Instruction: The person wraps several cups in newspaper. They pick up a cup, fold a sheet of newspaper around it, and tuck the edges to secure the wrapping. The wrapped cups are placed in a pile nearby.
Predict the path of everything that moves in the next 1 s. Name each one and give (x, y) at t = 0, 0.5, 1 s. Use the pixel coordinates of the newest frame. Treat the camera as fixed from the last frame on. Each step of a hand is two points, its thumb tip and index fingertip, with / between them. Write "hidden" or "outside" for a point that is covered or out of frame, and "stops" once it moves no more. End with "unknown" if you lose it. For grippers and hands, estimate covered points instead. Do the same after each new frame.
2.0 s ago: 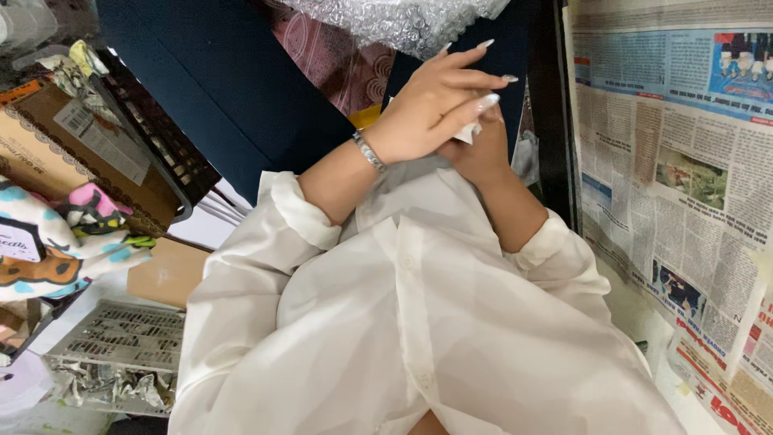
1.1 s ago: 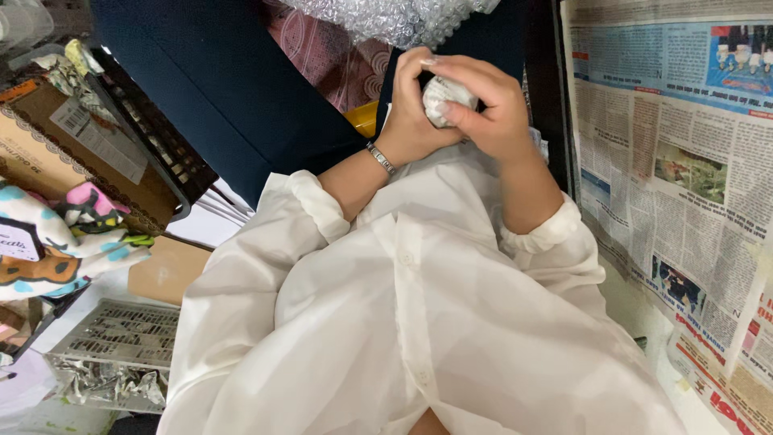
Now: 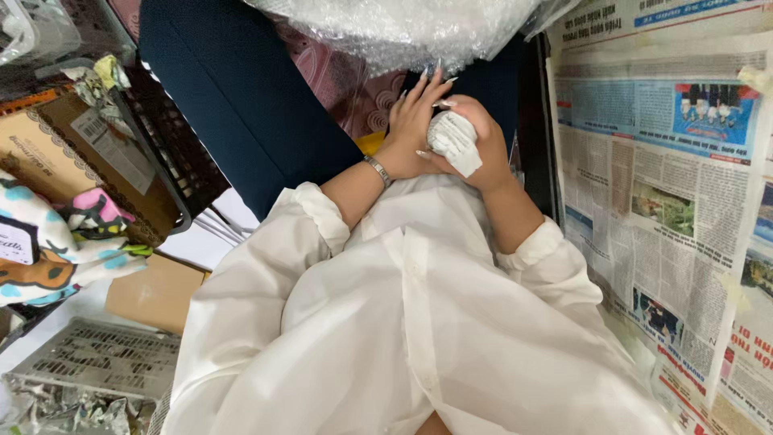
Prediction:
newspaper-wrapped cup: (453, 139) (454, 52) outside
left hand: (454, 163)/(449, 80) (462, 157)/(387, 40) outside
right hand: (421, 157)/(451, 106) (486, 31)/(460, 13) outside

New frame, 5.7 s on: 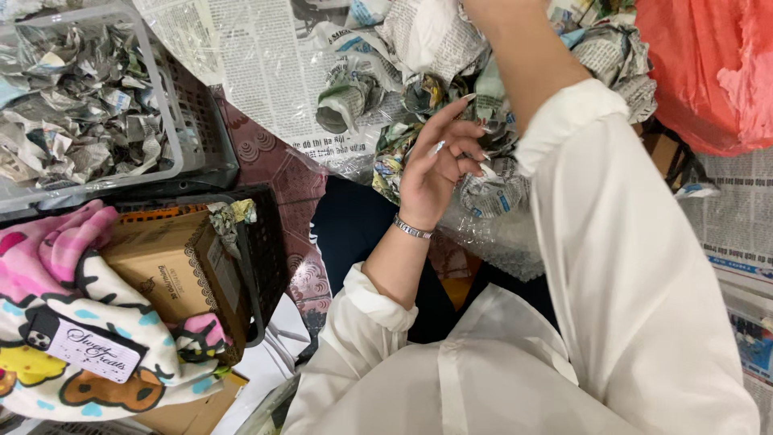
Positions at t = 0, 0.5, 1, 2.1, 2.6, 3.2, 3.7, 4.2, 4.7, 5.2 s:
small clear stemmed glass: hidden hidden hidden hidden hidden (501, 333) (476, 306) (464, 272) (459, 268) (446, 265)
newspaper sheet with blue headline: hidden hidden hidden hidden hidden (533, 325) (538, 310) (493, 300) (492, 288) (485, 300)
left hand: (434, 149)/(462, 101) (228, 129)/(227, 92) (172, 101)/(182, 58) (187, 100)/(203, 67) (329, 112)/(269, 81) (508, 337)/(504, 319) (497, 329)/(486, 318) (488, 298)/(476, 285) (479, 287)/(473, 275) (466, 280)/(466, 267)

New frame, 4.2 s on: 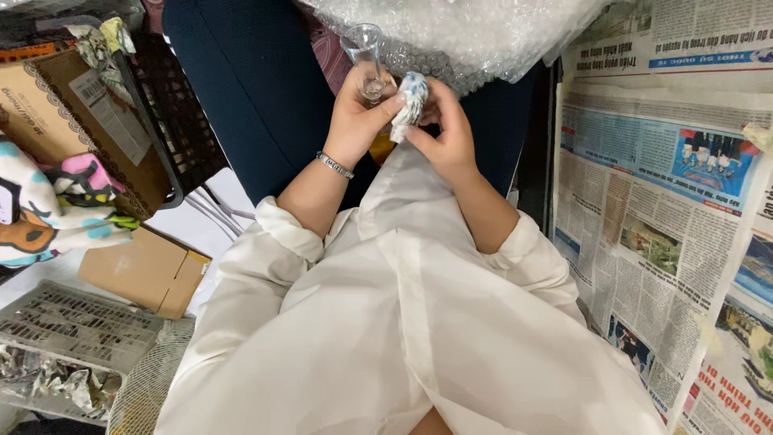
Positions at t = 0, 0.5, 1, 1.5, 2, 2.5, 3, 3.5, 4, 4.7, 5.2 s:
small clear stemmed glass: (367, 63) (364, 63) (345, 58) (384, 81) (414, 110) (400, 82) (387, 67) (397, 76) (357, 63) (354, 58) (338, 55)
newspaper sheet with blue headline: (409, 103) (416, 95) (398, 102) (418, 88) (502, 84) (471, 65) (438, 92) (442, 87) (477, 89) (443, 81) (447, 84)
left hand: (402, 100)/(386, 82) (394, 89)/(384, 73) (374, 78)/(373, 60) (411, 113)/(398, 76) (417, 141)/(414, 116) (433, 124)/(402, 79) (423, 114)/(401, 81) (428, 129)/(407, 80) (405, 107)/(382, 69) (408, 105)/(381, 73) (396, 101)/(367, 65)
right hand: (410, 123)/(424, 81) (444, 94)/(432, 73) (416, 136)/(422, 113) (431, 110)/(423, 101) (533, 72)/(508, 63) (451, 94)/(470, 73) (457, 95)/(459, 89) (458, 104)/(454, 84) (502, 76)/(493, 72) (479, 101)/(476, 95) (475, 113)/(472, 75)

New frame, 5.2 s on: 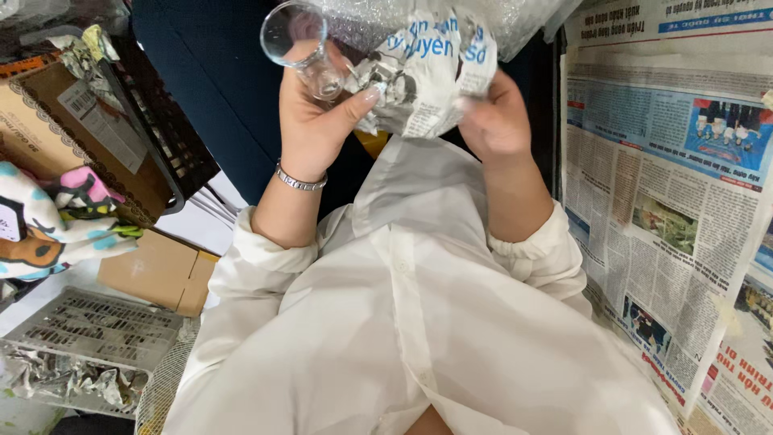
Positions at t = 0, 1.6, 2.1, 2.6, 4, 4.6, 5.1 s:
small clear stemmed glass: (308, 53) (110, 36) (271, 44) (272, 43) (493, 95) (485, 115) (480, 130)
newspaper sheet with blue headline: (429, 73) (247, 20) (364, 38) (359, 29) (484, 33) (519, 67) (503, 88)
left hand: (375, 96)/(340, 62) (197, 45)/(159, 27) (331, 79)/(310, 63) (325, 68)/(307, 54) (484, 124)/(480, 89) (465, 146)/(479, 117) (449, 156)/(477, 101)
right hand: (462, 101)/(456, 59) (747, 3)/outside unknown

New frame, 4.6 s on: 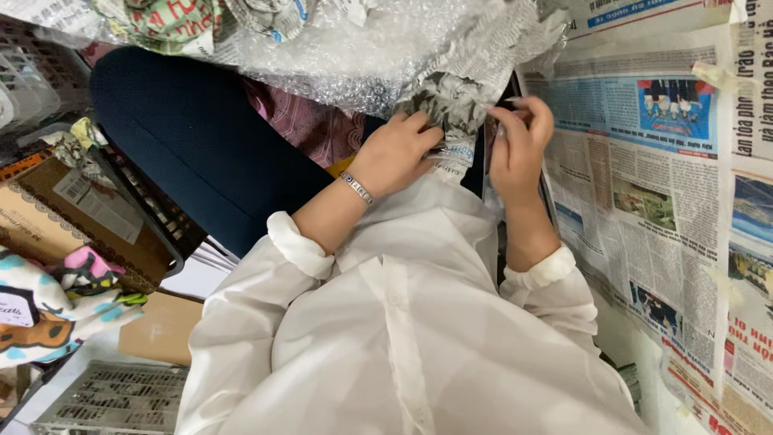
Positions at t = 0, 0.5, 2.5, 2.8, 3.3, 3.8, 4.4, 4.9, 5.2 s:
small clear stemmed glass: (442, 134) (443, 147) (442, 167) (506, 143) (574, 99) (467, 124) (437, 136) (427, 159) (424, 163)
newspaper sheet with blue headline: (465, 85) (455, 106) (421, 127) (449, 128) (454, 156) (471, 83) (499, 102) (429, 117) (426, 125)
left hand: (432, 165)/(439, 135) (419, 176)/(432, 122) unknown
right hand: (498, 134)/(486, 114) (438, 185)/(457, 140) (464, 180)/(453, 161) (520, 148)/(526, 138) (590, 150)/(599, 129) (490, 175)/(507, 159) (455, 161)/(458, 145) (444, 177)/(438, 160) (448, 186)/(435, 174)

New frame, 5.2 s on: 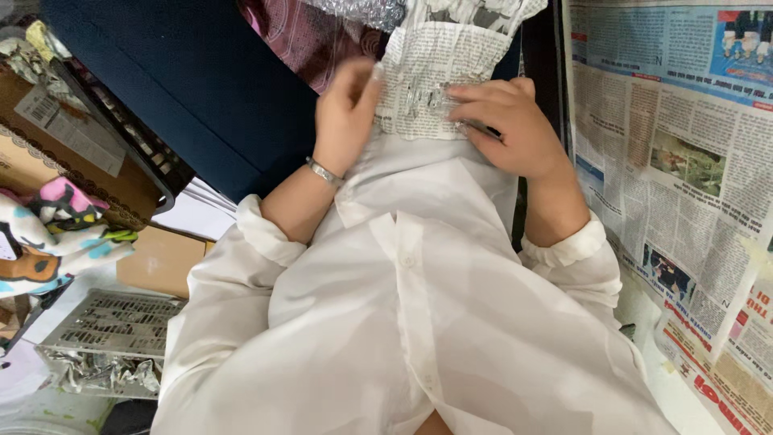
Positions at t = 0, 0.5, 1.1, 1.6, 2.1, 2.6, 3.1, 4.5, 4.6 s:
small clear stemmed glass: (441, 103) (447, 96) (443, 93) (447, 97) (443, 103) (454, 86) (450, 85) (441, 98) (442, 99)
newspaper sheet with blue headline: (447, 54) (444, 59) (441, 62) (450, 61) (454, 47) (459, 21) (444, 9) (422, 49) (429, 51)
left hand: (385, 78)/(382, 69) (427, 104)/(437, 83) (421, 104)/(434, 80) (424, 111)/(442, 88) (432, 116)/(449, 78) (435, 93)/(437, 74) (432, 72)/(414, 81) (416, 101)/(424, 76) (413, 104)/(415, 82)
right hand: (466, 132)/(453, 117) (486, 68)/(513, 33) (476, 65)/(477, 84) (524, 47)/(518, 55) (448, 131)/(454, 92) (483, 73)/(480, 62) (455, 116)/(466, 83) (468, 115)/(475, 71) (466, 113)/(472, 76)

